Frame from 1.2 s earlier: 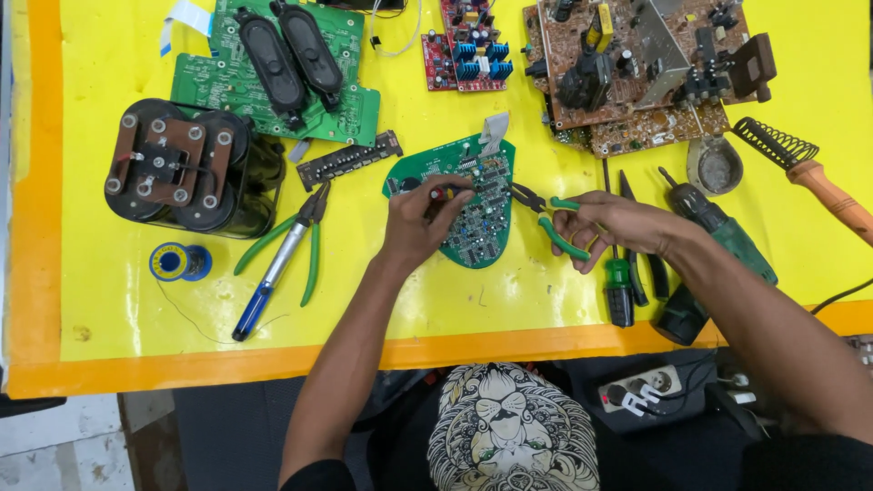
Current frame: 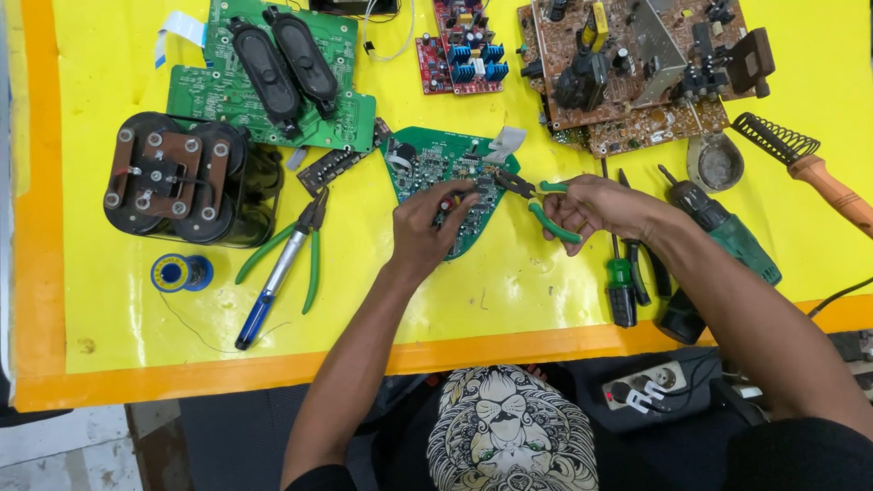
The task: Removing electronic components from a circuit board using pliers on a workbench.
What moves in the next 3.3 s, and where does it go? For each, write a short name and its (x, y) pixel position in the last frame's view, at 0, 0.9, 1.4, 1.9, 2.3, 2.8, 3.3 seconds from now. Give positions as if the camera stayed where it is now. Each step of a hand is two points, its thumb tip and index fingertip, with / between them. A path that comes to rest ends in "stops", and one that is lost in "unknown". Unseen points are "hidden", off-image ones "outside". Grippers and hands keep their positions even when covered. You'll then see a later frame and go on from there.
green-handled pliers: (537, 202) (538, 197) (532, 196) (530, 198) (538, 215) (520, 196) (521, 188)
left hand: (475, 197)/(471, 184) (475, 199)/(470, 186) (477, 200)/(471, 185) (477, 200)/(472, 185) (458, 193)/(456, 178) (446, 186)/(442, 177) (449, 186)/(445, 177)
right hand: (567, 208)/(544, 220) (566, 200)/(551, 218) (565, 196)/(541, 210) (564, 199)/(539, 213) (578, 223)/(553, 229) (550, 200)/(526, 214) (545, 185)/(529, 203)

